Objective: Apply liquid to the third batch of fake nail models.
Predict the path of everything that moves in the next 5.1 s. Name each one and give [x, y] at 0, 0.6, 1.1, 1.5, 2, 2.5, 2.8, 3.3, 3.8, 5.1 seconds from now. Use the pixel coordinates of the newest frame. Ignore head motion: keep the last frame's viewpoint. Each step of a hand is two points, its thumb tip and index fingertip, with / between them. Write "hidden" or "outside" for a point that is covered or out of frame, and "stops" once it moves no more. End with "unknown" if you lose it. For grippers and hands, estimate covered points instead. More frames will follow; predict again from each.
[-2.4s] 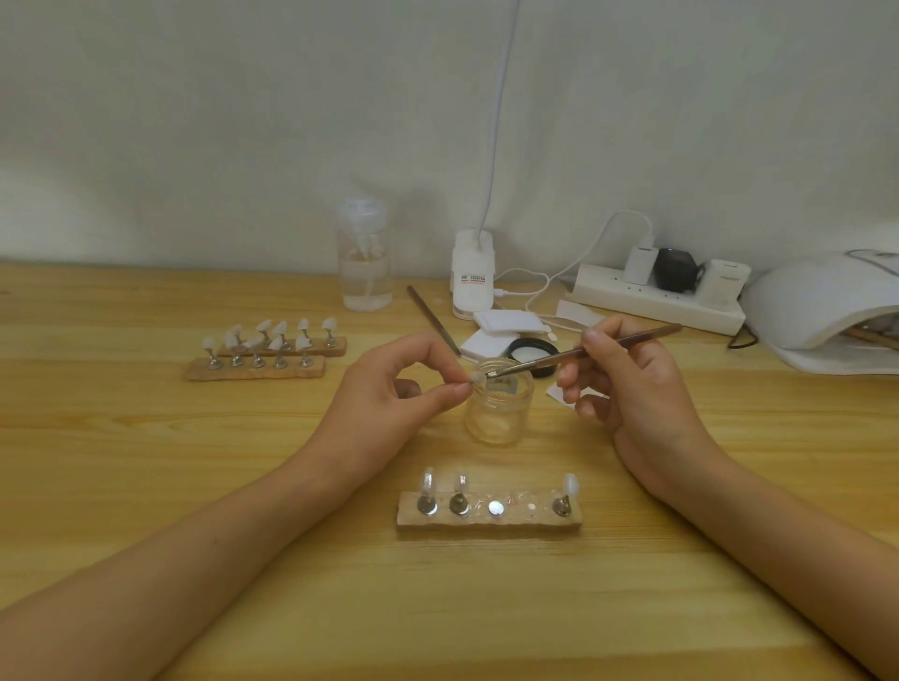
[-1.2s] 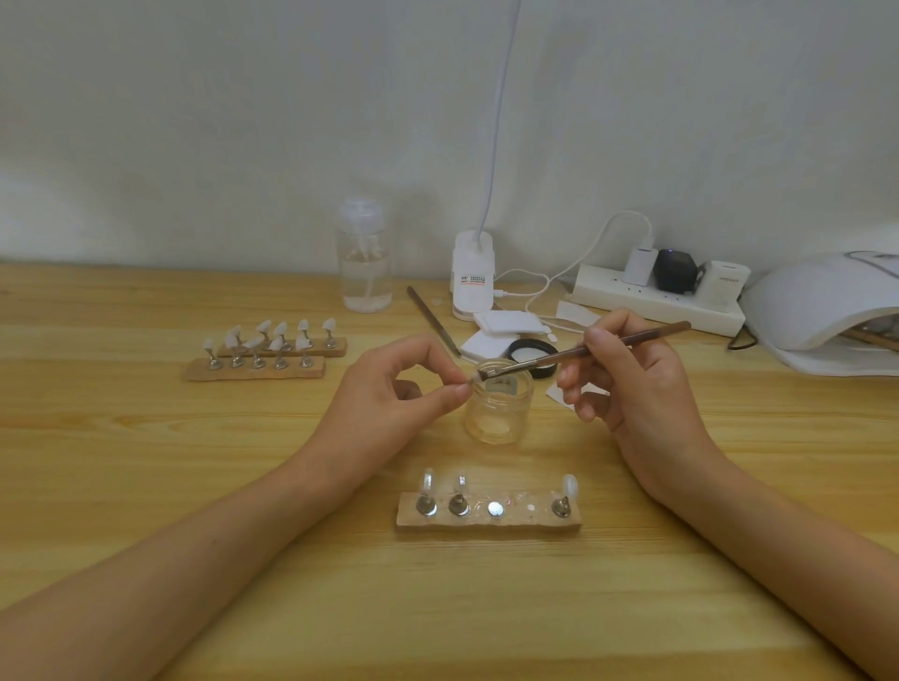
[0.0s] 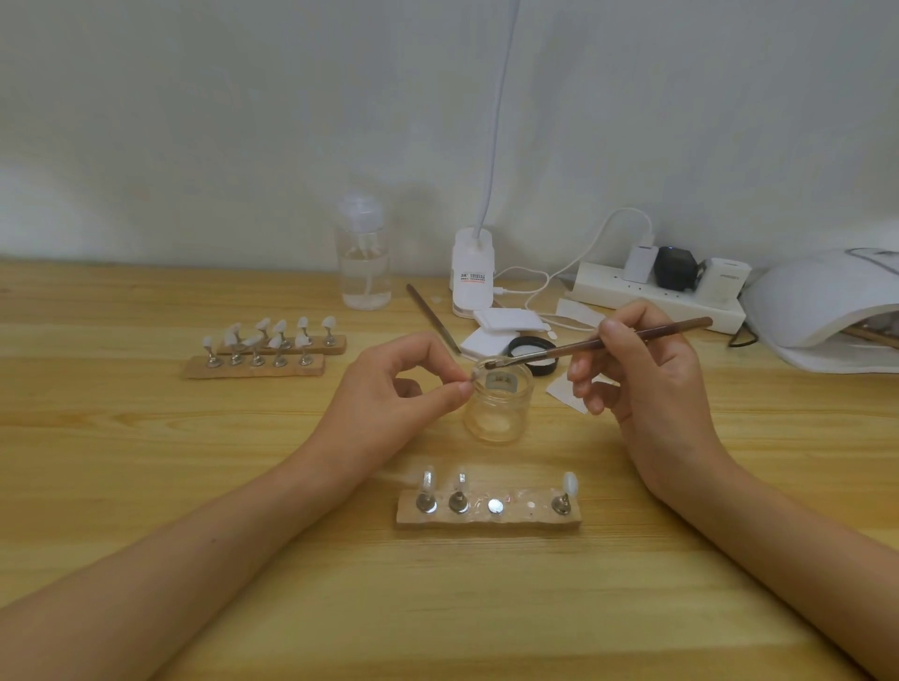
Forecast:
brown-handled nail brush: [597, 343] [609, 347] [610, 347] [607, 349] [610, 348] [604, 344] [577, 348] [592, 345] [591, 346] [583, 348]
fake nail on metal stand: [476, 378] [461, 358] [512, 474] [496, 494] stops
fake nail on metal stand: [565, 496] [565, 496] [565, 496] [565, 496] [570, 492] [539, 387] [439, 331] [460, 349] [471, 366] [475, 372]
left hand: [472, 386]/[459, 389] [460, 370]/[453, 371] [523, 492]/[517, 477] [517, 510]/[503, 501] [589, 486]/[576, 471] [556, 404]/[543, 400] [452, 342]/[443, 337] [459, 357]/[454, 354] [465, 376]/[461, 371] [468, 381]/[461, 378]
right hand: [596, 319]/[597, 341] [610, 323]/[610, 343] [613, 324]/[616, 344] [609, 324]/[612, 344] [614, 324]/[615, 344] [598, 315]/[607, 341] [554, 330]/[561, 353] [589, 319]/[590, 346] [601, 325]/[599, 342] [589, 320]/[587, 343]

